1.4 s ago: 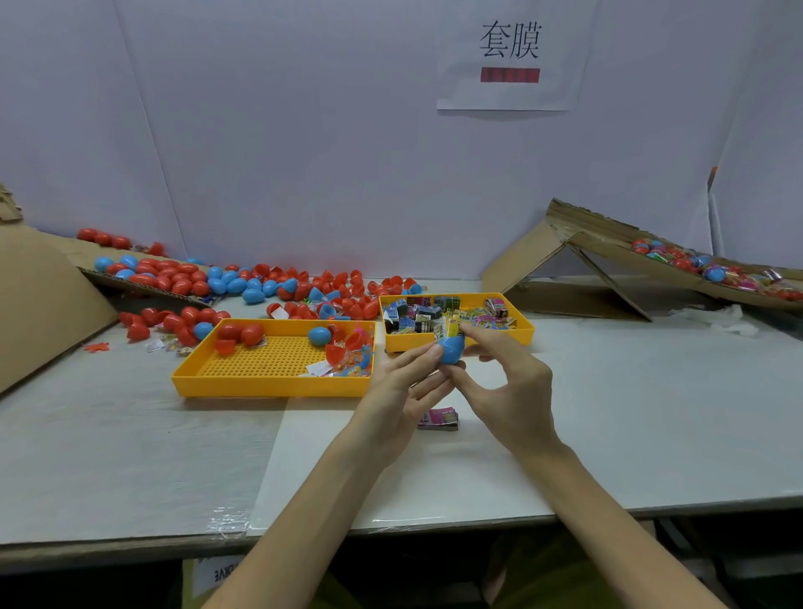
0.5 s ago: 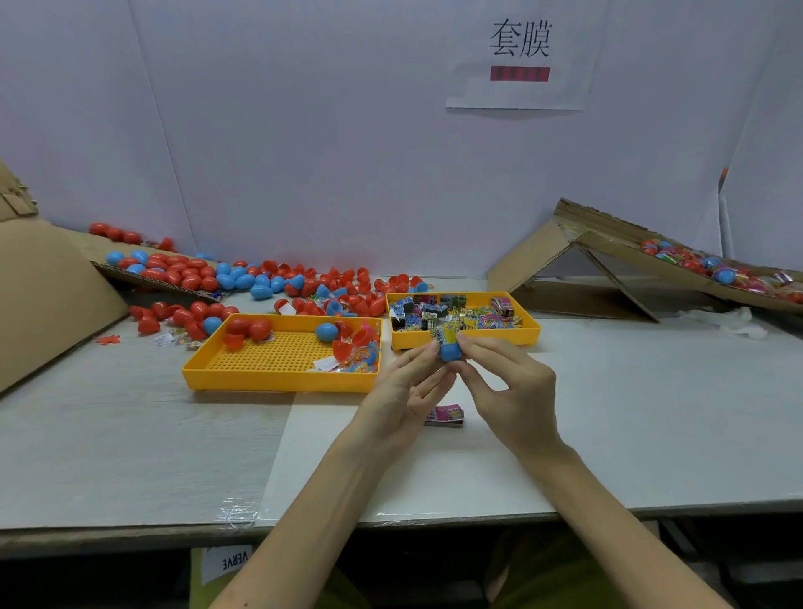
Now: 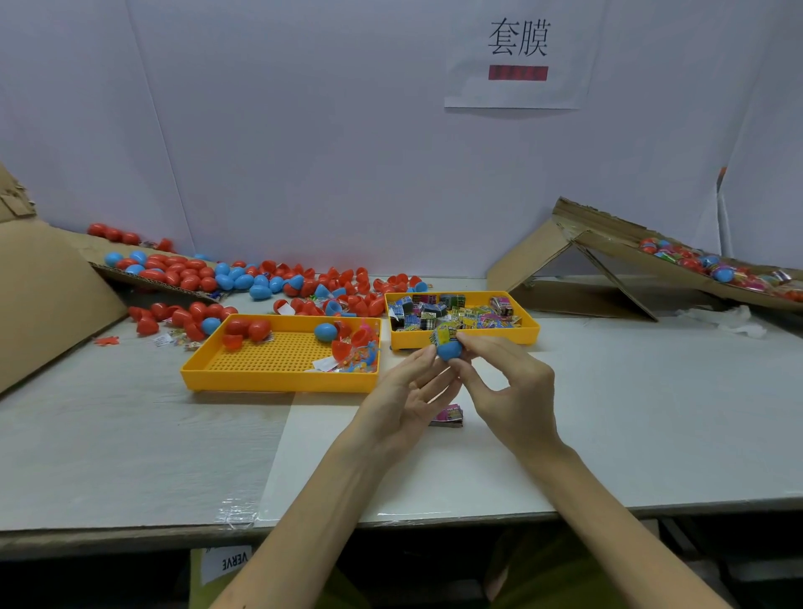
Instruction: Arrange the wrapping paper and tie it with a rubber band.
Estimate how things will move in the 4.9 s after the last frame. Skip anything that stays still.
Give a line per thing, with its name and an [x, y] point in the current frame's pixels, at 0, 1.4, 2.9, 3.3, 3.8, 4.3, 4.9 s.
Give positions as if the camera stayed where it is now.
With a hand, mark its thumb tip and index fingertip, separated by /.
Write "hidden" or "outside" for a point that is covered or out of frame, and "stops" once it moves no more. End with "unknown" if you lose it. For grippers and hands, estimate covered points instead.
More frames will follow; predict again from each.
yellow printed wrapper sleeve: [444, 335] [443, 336] [450, 353] [450, 355] [451, 358] [445, 359] [444, 358]
left hand: [439, 345]/[455, 342] [444, 340]/[447, 331] [443, 346]/[442, 331] [443, 348]/[444, 335] [443, 346]/[445, 340] stops
right hand: [457, 359]/[463, 332] [452, 362]/[457, 327] [446, 366]/[457, 335] [448, 370]/[459, 345] [445, 373]/[460, 351] [447, 366]/[450, 351] [447, 365]/[451, 356]

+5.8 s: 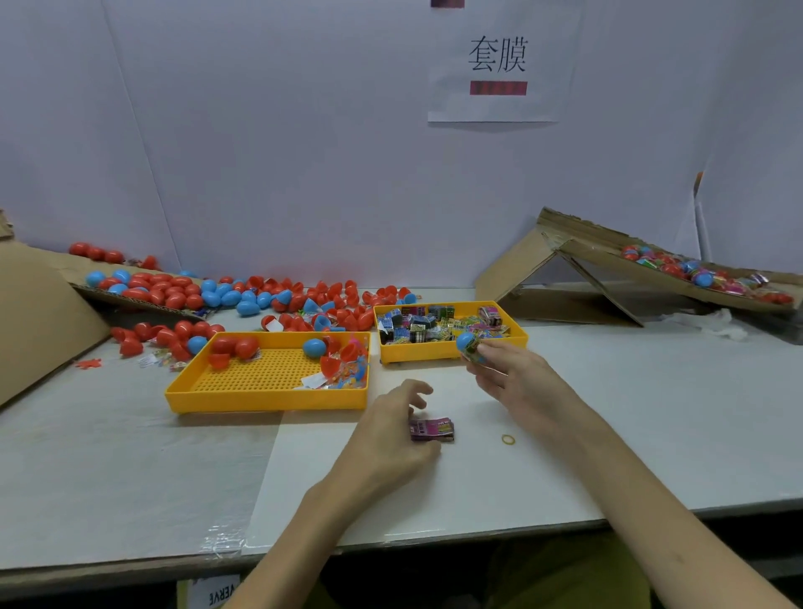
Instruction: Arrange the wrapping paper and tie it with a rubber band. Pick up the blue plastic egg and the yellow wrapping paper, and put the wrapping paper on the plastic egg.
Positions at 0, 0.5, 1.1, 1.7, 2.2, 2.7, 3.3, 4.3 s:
blue plastic egg: [468, 344] [616, 202] [614, 249] stops
yellow printed wrapper sleeve: [474, 350] [616, 203] hidden hidden hidden hidden hidden hidden
stack of multicolored wrappers: hidden hidden hidden hidden [467, 319] [479, 298] [440, 353] [436, 386]
left hand: [437, 437]/[436, 387] [431, 433]/[441, 399] [431, 428]/[445, 403] [429, 428]/[445, 418] [430, 428]/[444, 417] [429, 427]/[444, 415] [426, 373]/[392, 326] [430, 397]/[429, 385]
right hand: [476, 344]/[470, 341] [524, 242]/[517, 245] [481, 306]/[486, 296] [450, 336]/[451, 326] [465, 310]/[466, 316] [478, 294]/[476, 300] [444, 336]/[433, 337] [446, 300]/[449, 270]

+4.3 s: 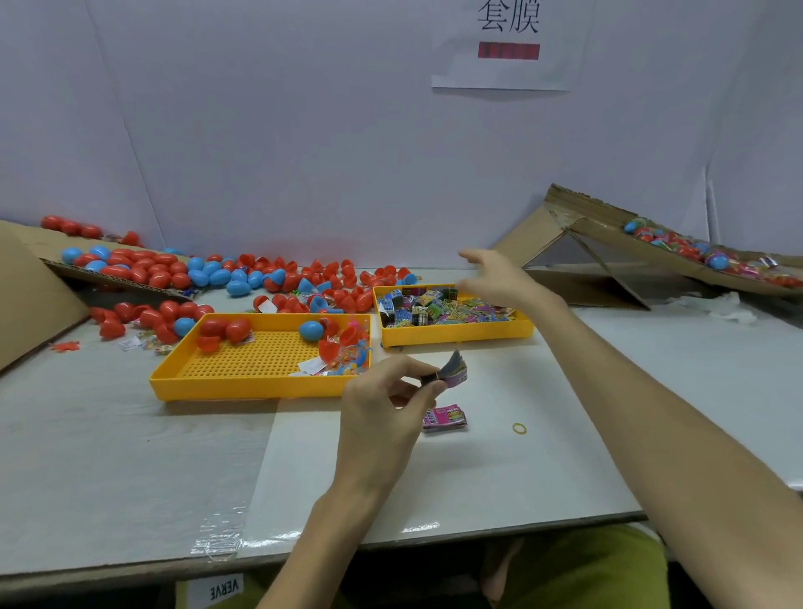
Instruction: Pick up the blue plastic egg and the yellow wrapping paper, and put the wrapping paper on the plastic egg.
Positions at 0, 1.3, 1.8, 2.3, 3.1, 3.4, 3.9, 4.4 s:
stack of multicolored wrappers: [447, 373] [464, 382] [460, 381] [443, 385] [434, 384] [432, 382] [436, 364] [441, 379]
left hand: [440, 385]/[439, 372] [439, 377]/[449, 368] [432, 364]/[446, 364] [424, 362]/[438, 367] [417, 364]/[398, 339] [421, 362]/[394, 331] [435, 370]/[431, 359] [441, 388]/[438, 386]
right hand: [453, 281]/[455, 249] [474, 381]/[460, 372] [472, 382]/[462, 372] [461, 384]/[452, 371] [437, 364]/[441, 333] [430, 375]/[432, 344] [441, 365]/[452, 349] [435, 384]/[433, 358]

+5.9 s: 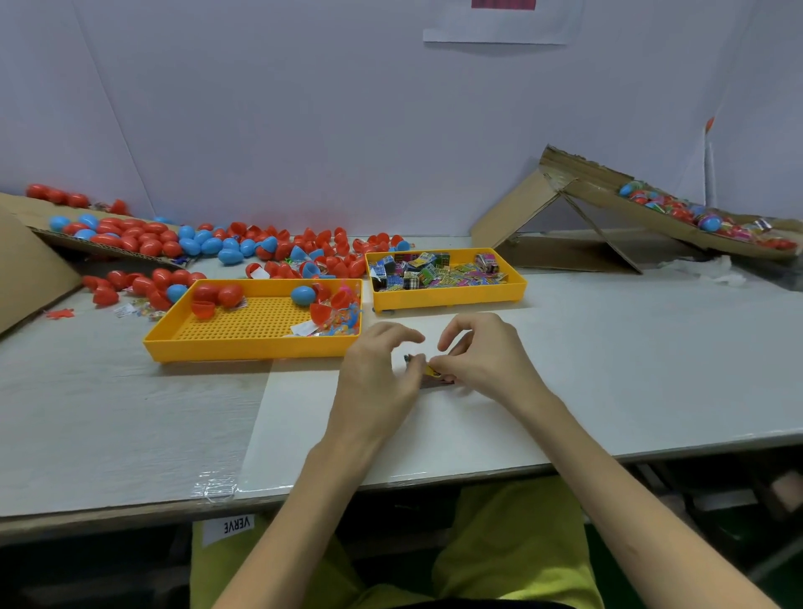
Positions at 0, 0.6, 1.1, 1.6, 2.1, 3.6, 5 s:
stack of pink wrappers: [434, 382] [434, 380] [437, 407] [447, 472] [440, 483] [421, 440] [431, 438]
stack of multicolored wrappers: [428, 369] [431, 373] [433, 401] [446, 463] [443, 474] [421, 435] [431, 439]
left hand: [416, 355]/[424, 339] [426, 376]/[430, 368] [431, 405]/[438, 398] [436, 472]/[455, 432] [448, 502]/[450, 458] [455, 467]/[441, 406] [432, 441]/[443, 432]
right hand: [430, 363]/[440, 350] [428, 360]/[436, 359] [434, 384]/[441, 389] [446, 497]/[426, 442] [451, 473]/[434, 451] [448, 435]/[437, 430] [502, 389]/[498, 392]

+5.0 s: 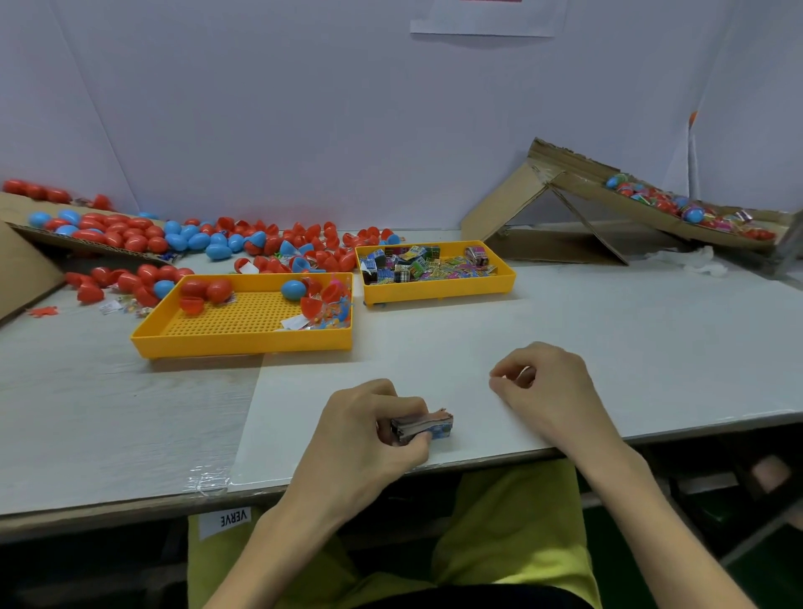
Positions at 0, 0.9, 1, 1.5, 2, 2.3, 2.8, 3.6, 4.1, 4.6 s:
stack of pink wrappers: [423, 426] [409, 432] [410, 432] [415, 430] [414, 429] [412, 431] [407, 426] [421, 393] [418, 398] [409, 405]
stack of multicolored wrappers: [423, 428] [409, 434] [410, 435] [414, 433] [414, 432] [412, 433] [407, 429] [423, 393] [419, 398] [410, 405]
yellow rubber band: hidden [426, 421] [425, 421] [435, 417] [436, 421] [434, 420] [441, 416] [446, 369] [438, 367] [439, 392]
left hand: [424, 430]/[435, 421] [436, 440]/[426, 427] [437, 440]/[426, 428] [425, 440]/[432, 424] [439, 435]/[432, 428] [424, 434]/[433, 421] [423, 428]/[429, 422] [421, 382]/[431, 372] [418, 385]/[447, 360] [420, 396]/[445, 390]
right hand: [493, 379]/[489, 382] [431, 422]/[427, 429] [433, 423]/[428, 430] [442, 415]/[436, 422] [439, 414]/[436, 427] [436, 414]/[433, 425] [432, 422]/[426, 424] [452, 355]/[436, 369] [440, 356]/[432, 367] [442, 352]/[431, 386]

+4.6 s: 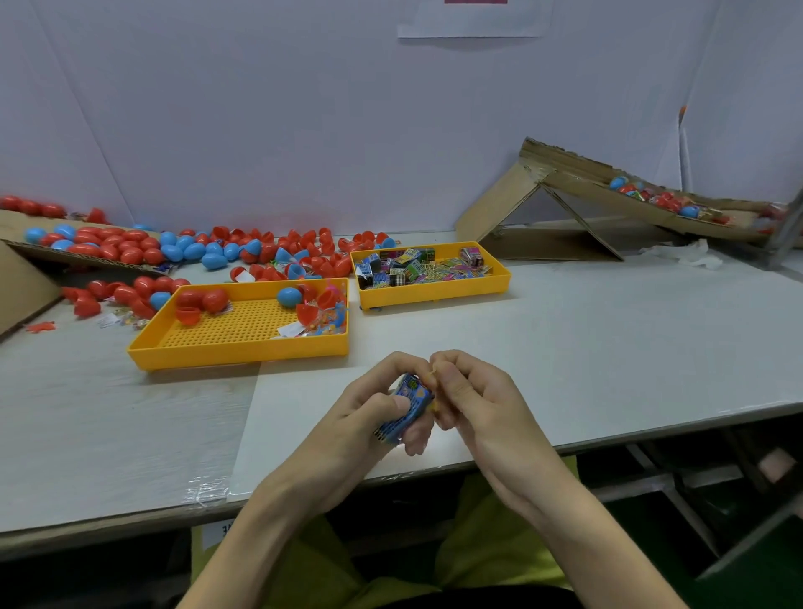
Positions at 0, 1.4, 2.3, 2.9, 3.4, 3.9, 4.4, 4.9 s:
stack of pink wrappers: [404, 409] [400, 398] [420, 425] [434, 444] [409, 404] [425, 405] [446, 428] [444, 442]
stack of multicolored wrappers: [405, 409] [404, 398] [421, 426] [434, 446] [411, 405] [425, 405] [446, 430] [444, 444]
yellow rubber band: [434, 396] [474, 380] [451, 420] [431, 404] [415, 390] [425, 391] [442, 425] [447, 438]
left hand: [415, 400]/[440, 393] [410, 393]/[424, 342] [458, 444]/[468, 394] [462, 443]/[456, 430] [413, 402]/[400, 389] [424, 399]/[422, 388] [468, 437]/[451, 413] [469, 445]/[450, 425]
right hand: [436, 355]/[426, 390] [453, 403]/[443, 373] [435, 431]/[424, 431] [444, 434]/[425, 423] [456, 374]/[425, 382] [483, 359]/[452, 362] [453, 429]/[451, 407] [461, 444]/[467, 427]

